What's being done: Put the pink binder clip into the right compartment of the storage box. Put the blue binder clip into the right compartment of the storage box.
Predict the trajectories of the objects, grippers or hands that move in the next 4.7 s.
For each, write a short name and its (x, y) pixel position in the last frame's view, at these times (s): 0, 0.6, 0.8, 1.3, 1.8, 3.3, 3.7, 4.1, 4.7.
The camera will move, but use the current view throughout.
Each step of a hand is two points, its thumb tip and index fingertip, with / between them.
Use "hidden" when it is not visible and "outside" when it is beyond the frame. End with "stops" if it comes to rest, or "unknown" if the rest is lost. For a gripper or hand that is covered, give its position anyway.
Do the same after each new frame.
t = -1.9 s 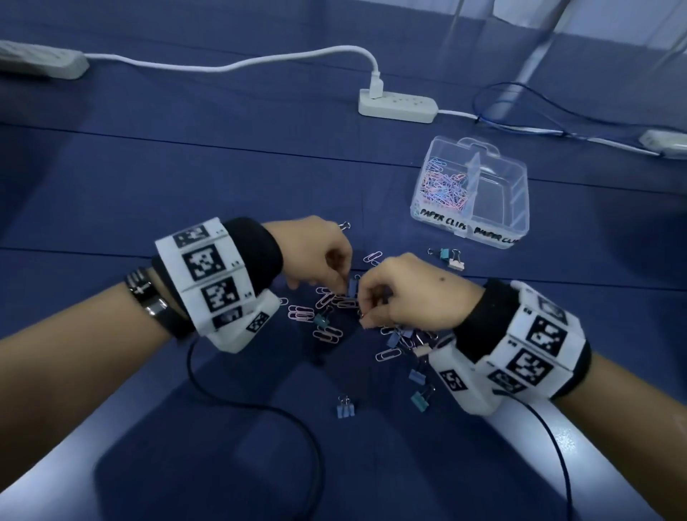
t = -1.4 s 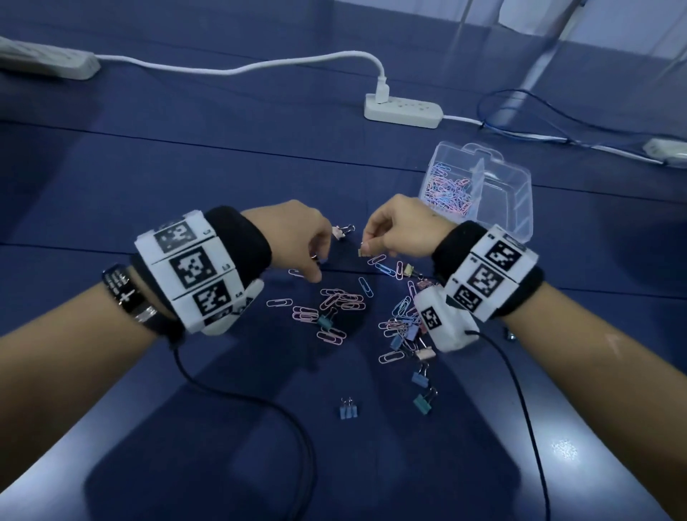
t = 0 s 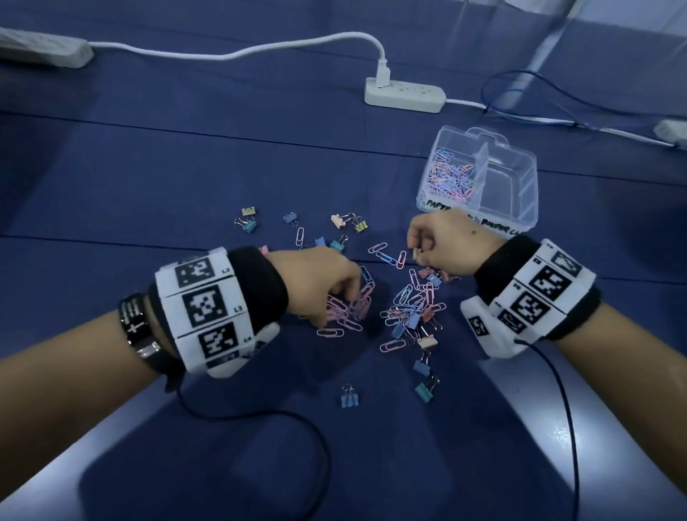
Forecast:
left hand: (320, 319)/(348, 296) (295, 313)/(297, 235) (296, 297)/(292, 259) (326, 353)/(353, 290) (362, 309)/(381, 297) (448, 173)/(447, 165) (457, 167)/(465, 162) (459, 157)/(466, 155) (376, 353)/(423, 305)
right hand: (421, 253)/(411, 252) (387, 264)/(360, 251) (382, 288)/(357, 280) (382, 292)/(351, 281) (424, 288)/(405, 263) (422, 322)/(419, 318) (414, 321)/(412, 316) (417, 311)/(424, 295) (460, 209)/(473, 197)

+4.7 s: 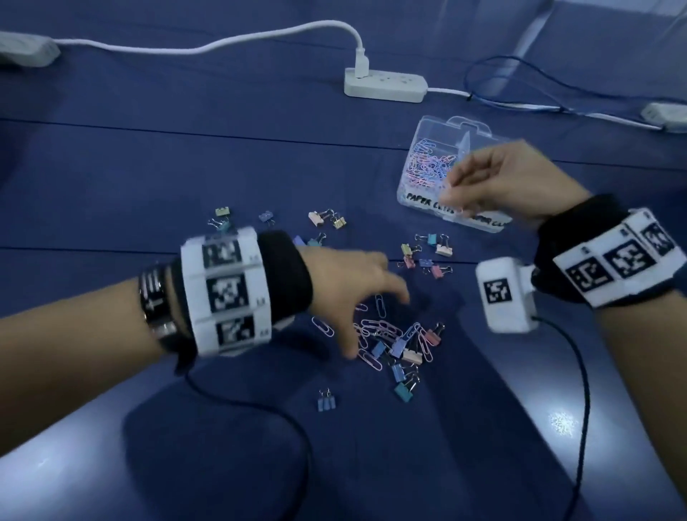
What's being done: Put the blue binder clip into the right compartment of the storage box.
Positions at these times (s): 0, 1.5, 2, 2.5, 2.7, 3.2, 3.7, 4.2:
left hand: (353, 354)/(403, 302) (353, 304)/(362, 292) (382, 238)/(395, 224) (425, 151)/(441, 151) (414, 166)/(434, 154) (425, 178)/(452, 163) (324, 358)/(362, 316) (339, 373)/(358, 286)
right hand: (437, 202)/(450, 189) (406, 305)/(403, 315) (439, 235)/(438, 233) (462, 200)/(453, 195) (437, 301)/(436, 284) (431, 342)/(425, 313) (438, 332)/(432, 317) (436, 341)/(427, 308)

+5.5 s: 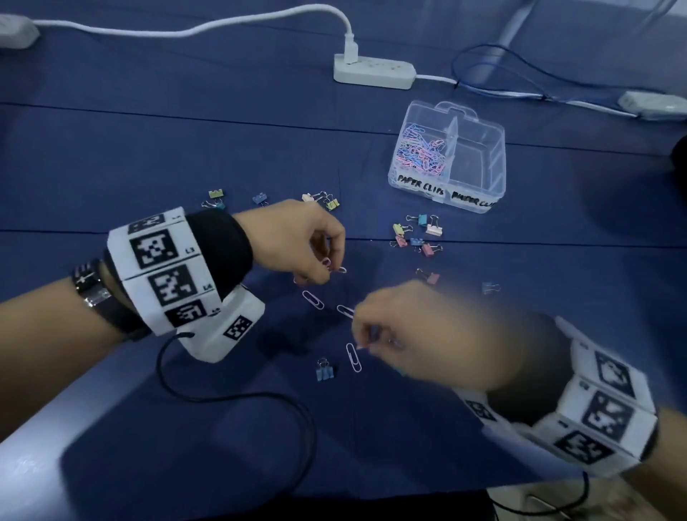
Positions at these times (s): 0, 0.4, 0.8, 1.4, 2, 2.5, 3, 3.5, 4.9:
bunch of paper clips: (331, 265) (324, 304) (335, 305) (316, 229) (367, 137) (439, 140) (435, 148) hidden hidden
left hand: (321, 276)/(334, 273) (321, 300)/(327, 305) (313, 306)/(325, 300) (309, 239)/(314, 232) (363, 151)/(366, 135) (439, 149)/(435, 148) (416, 149)/(427, 144) (279, 272)/(286, 266) (229, 208)/(249, 191)
right hand: (375, 339)/(364, 348) (363, 356)/(349, 366) (372, 359)/(362, 367) (357, 300)/(340, 307) (403, 231)/(405, 225) (447, 149)/(459, 141) (444, 145)/(455, 137) (419, 140)/(423, 140) (422, 277)/(399, 241)

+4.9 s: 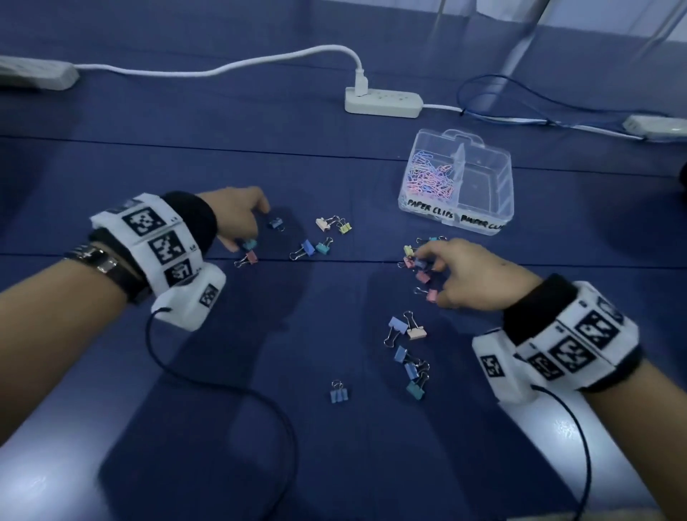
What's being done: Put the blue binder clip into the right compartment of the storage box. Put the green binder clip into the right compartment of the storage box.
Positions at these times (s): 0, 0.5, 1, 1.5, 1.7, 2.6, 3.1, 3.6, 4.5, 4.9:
pink binder clip: (432, 295) (377, 312) (377, 312) (348, 304) (347, 311) hidden hidden hidden hidden hidden
blue binder clip: (339, 394) (339, 394) (318, 306) hidden hidden hidden hidden hidden hidden hidden
green binder clip: (415, 390) (415, 390) (415, 390) (389, 306) (380, 317) hidden hidden hidden hidden hidden
lavender binder clip: (398, 324) (398, 324) (398, 324) (363, 312) (363, 316) hidden hidden hidden hidden hidden
pale pink binder clip: (416, 333) (416, 333) (416, 333) (379, 279) hidden hidden hidden hidden hidden hidden
bunch of colored binder clips: hidden hidden (356, 283) (362, 286) (358, 286) (364, 284) (371, 272) (389, 268) (469, 278) (512, 176)
left hand: (247, 232)/(265, 216) (315, 378)/(294, 309) (310, 321)/(304, 263) (313, 292)/(338, 257) (291, 260)/(329, 217) (343, 307)/(349, 262) (359, 287)/(353, 277) (349, 278)/(357, 270) (490, 189)/(496, 186) (393, 277)/(413, 235)
right hand: (433, 298)/(410, 263) (420, 423)/(410, 345) (411, 315)/(408, 251) (398, 312)/(384, 244) (398, 329)/(379, 233) (362, 335)/(357, 270) (371, 286)/(365, 269) (392, 284)/(390, 272) (465, 292)/(462, 284) (502, 190)/(509, 174)

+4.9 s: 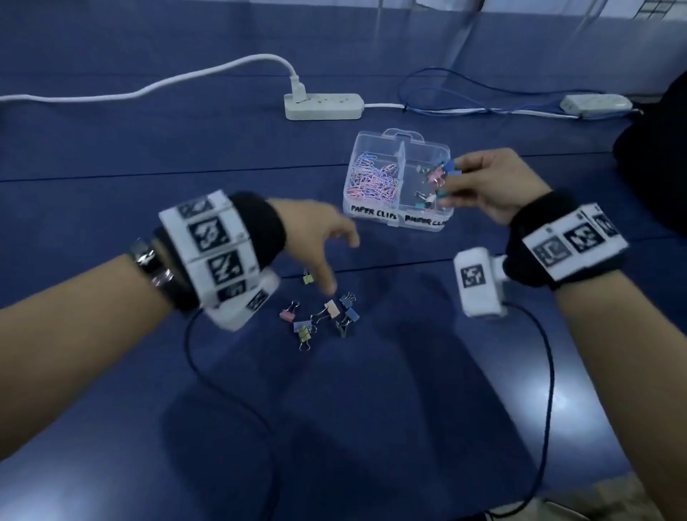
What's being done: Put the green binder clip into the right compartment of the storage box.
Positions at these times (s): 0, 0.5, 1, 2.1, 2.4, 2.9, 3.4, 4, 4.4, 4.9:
bunch of colored binder clips: (440, 175) (415, 194) (415, 194) (415, 194) (415, 194) (415, 194) (415, 194) hidden hidden hidden
left hand: (336, 290)/(356, 242) (322, 335)/(362, 300) (323, 322)/(335, 302) (297, 310)/(312, 308) (301, 336)/(309, 322) (326, 349)/(343, 337) (369, 247)/(384, 243) (426, 176)/(445, 171) (416, 191)/(428, 144) (375, 198)/(379, 185)
right hand: (437, 189)/(441, 172) (432, 183)/(426, 184) (358, 365)/(349, 302) (366, 323)/(358, 321) (368, 315)/(361, 316) (371, 317)/(363, 316) (408, 282)/(401, 280) (441, 169)/(435, 161) (435, 171)/(428, 165) (393, 202)/(385, 199)

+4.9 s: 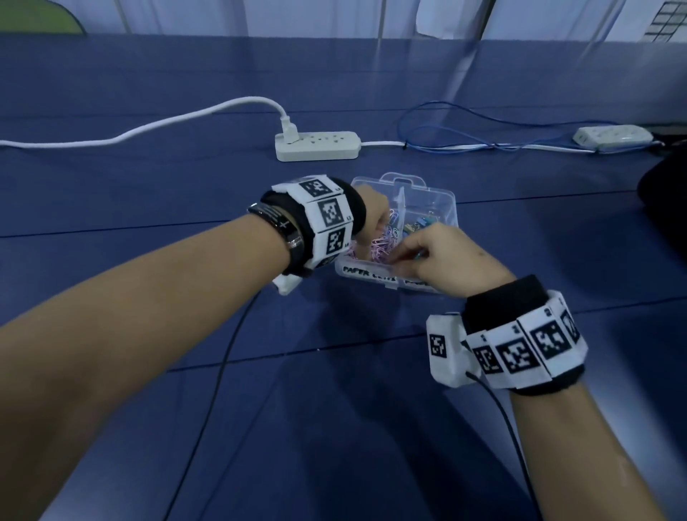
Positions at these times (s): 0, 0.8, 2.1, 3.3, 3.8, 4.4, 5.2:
left hand: (371, 254)/(375, 238) (372, 245)/(371, 229) (384, 275)/(391, 238) (383, 266)/(387, 259) (382, 241)/(382, 240) (374, 263)/(379, 264) (370, 251)/(367, 256)
right hand: (391, 265)/(381, 258) (392, 266)/(383, 261) (392, 283)/(402, 252) (392, 288)/(403, 252) (389, 289)/(403, 254) (392, 288)/(404, 258) (390, 290)/(403, 262)

